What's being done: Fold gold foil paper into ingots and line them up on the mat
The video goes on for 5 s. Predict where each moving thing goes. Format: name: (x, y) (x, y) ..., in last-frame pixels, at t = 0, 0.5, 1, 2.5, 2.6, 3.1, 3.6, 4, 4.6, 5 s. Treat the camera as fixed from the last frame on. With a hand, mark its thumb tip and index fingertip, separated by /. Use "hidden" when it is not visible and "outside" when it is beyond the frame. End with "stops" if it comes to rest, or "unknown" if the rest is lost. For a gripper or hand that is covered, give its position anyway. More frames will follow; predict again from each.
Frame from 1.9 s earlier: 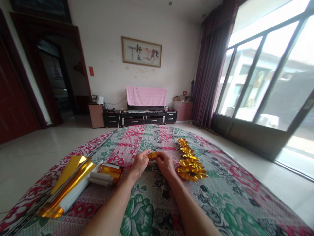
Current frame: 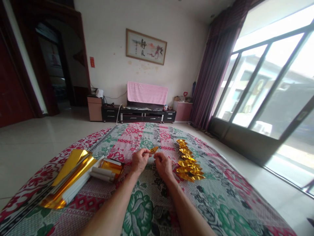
folded gold foil ingot: (154, 150) (154, 151) (154, 152) (184, 161) (184, 161) (185, 161) (187, 162) (187, 163) (184, 161) (183, 161)
left hand: (148, 154)/(150, 152) (148, 154)/(150, 153) (148, 155)/(150, 154) (174, 158)/(178, 159) (174, 158)/(177, 159) (175, 159)/(179, 159) (173, 158)/(177, 155) (176, 157)/(176, 155) (178, 159)/(176, 160) (177, 157)/(174, 159)
right hand: (158, 158)/(154, 157) (160, 166)/(154, 166) (163, 174)/(155, 173) (200, 164)/(195, 158) (200, 164)/(195, 158) (198, 164)/(193, 158) (197, 162)/(191, 158) stops

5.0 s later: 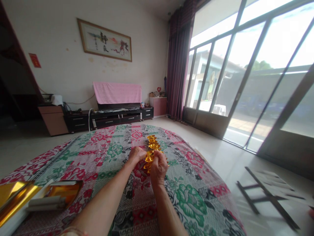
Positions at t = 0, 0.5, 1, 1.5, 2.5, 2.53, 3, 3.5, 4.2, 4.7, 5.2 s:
left hand: (145, 154)/(144, 156) (147, 154)/(144, 156) (145, 155)/(145, 157) (145, 154)/(146, 155) (145, 154)/(147, 152) (145, 154)/(147, 152) (146, 153)/(147, 152) (145, 154)/(147, 152) (142, 152)/(144, 147) (143, 152)/(147, 150) (138, 151)/(141, 151)

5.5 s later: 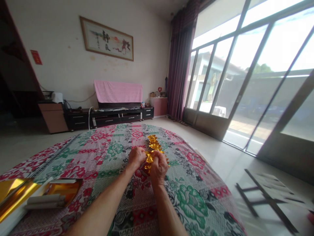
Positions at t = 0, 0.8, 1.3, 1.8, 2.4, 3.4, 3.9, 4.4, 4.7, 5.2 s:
left hand: (143, 153)/(145, 153) (146, 153)/(146, 156) (146, 153)/(147, 154) (146, 153)/(147, 153) (144, 153)/(146, 154) (144, 149)/(144, 154) (126, 156)/(128, 160) unknown
right hand: (157, 155)/(153, 153) (157, 155)/(153, 153) (157, 155)/(153, 153) (157, 155)/(153, 153) (160, 156)/(157, 152) (159, 155)/(155, 152) (136, 163)/(130, 163) (102, 180)/(99, 176) (77, 184)/(83, 177) (84, 179)/(77, 181)

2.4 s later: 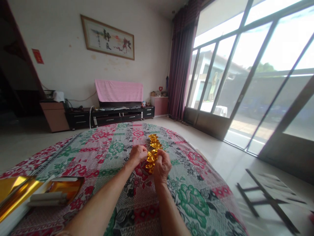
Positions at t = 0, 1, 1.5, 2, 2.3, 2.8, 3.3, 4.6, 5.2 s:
gold foil sheet with white backing: hidden hidden hidden hidden hidden (74, 186) (107, 170) (114, 172) (117, 168)
left hand: (145, 152)/(147, 153) (145, 149)/(145, 154) (127, 155)/(129, 159) unknown
right hand: (161, 156)/(158, 151) (160, 155)/(156, 152) (137, 163)/(131, 162) (103, 178)/(100, 175) (79, 183)/(85, 176) (85, 177)/(78, 179) (116, 166)/(114, 164) (119, 170)/(115, 171) (118, 168)/(114, 167)

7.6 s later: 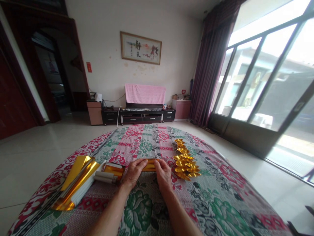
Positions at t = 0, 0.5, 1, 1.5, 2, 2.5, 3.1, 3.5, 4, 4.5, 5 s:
gold foil sheet with white backing: (150, 165) (151, 165) (151, 165) (150, 167) (150, 170) (151, 171) (149, 169) stops
left hand: (146, 161)/(149, 160) (147, 161)/(150, 160) (147, 161)/(150, 161) (147, 162)/(147, 167) (144, 165)/(145, 168) (145, 166)/(147, 162) (149, 172)/(146, 169) (145, 175)/(146, 170) (140, 175)/(146, 169) (144, 173)/(147, 169) (141, 171)/(145, 162)
right hand: (156, 161)/(153, 162) (157, 160)/(154, 162) (158, 160)/(155, 161) (156, 162)/(154, 161) (155, 165)/(153, 167) (155, 167)/(155, 164) (154, 173)/(154, 170) (154, 176)/(154, 170) (158, 176)/(153, 171) (154, 173)/(154, 171) (155, 173)/(157, 164)

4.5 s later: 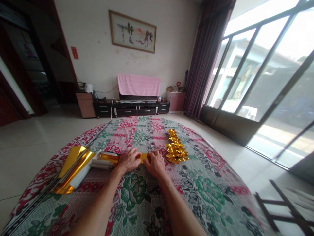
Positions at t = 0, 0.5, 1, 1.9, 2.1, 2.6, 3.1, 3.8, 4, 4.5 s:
gold foil sheet with white backing: (144, 157) (142, 157) (142, 159) (142, 157) (143, 155) (144, 153) (144, 152) (145, 150) stops
left hand: (138, 159)/(141, 156) (136, 158)/(139, 150) (138, 157)/(140, 152) (139, 154)/(142, 149) (140, 153)/(141, 148) (141, 152)/(141, 145) (142, 152)/(143, 146) (142, 149)/(144, 149) (141, 149)/(143, 149) (142, 149)/(142, 144)
right hand: (148, 159)/(148, 157) (149, 159)/(150, 152) (148, 159)/(148, 154) (151, 160)/(147, 154) (150, 161)/(146, 153) (149, 157)/(147, 152) (149, 156)/(146, 154) (151, 152)/(148, 151) (152, 152)/(149, 150) (151, 152)/(150, 148)

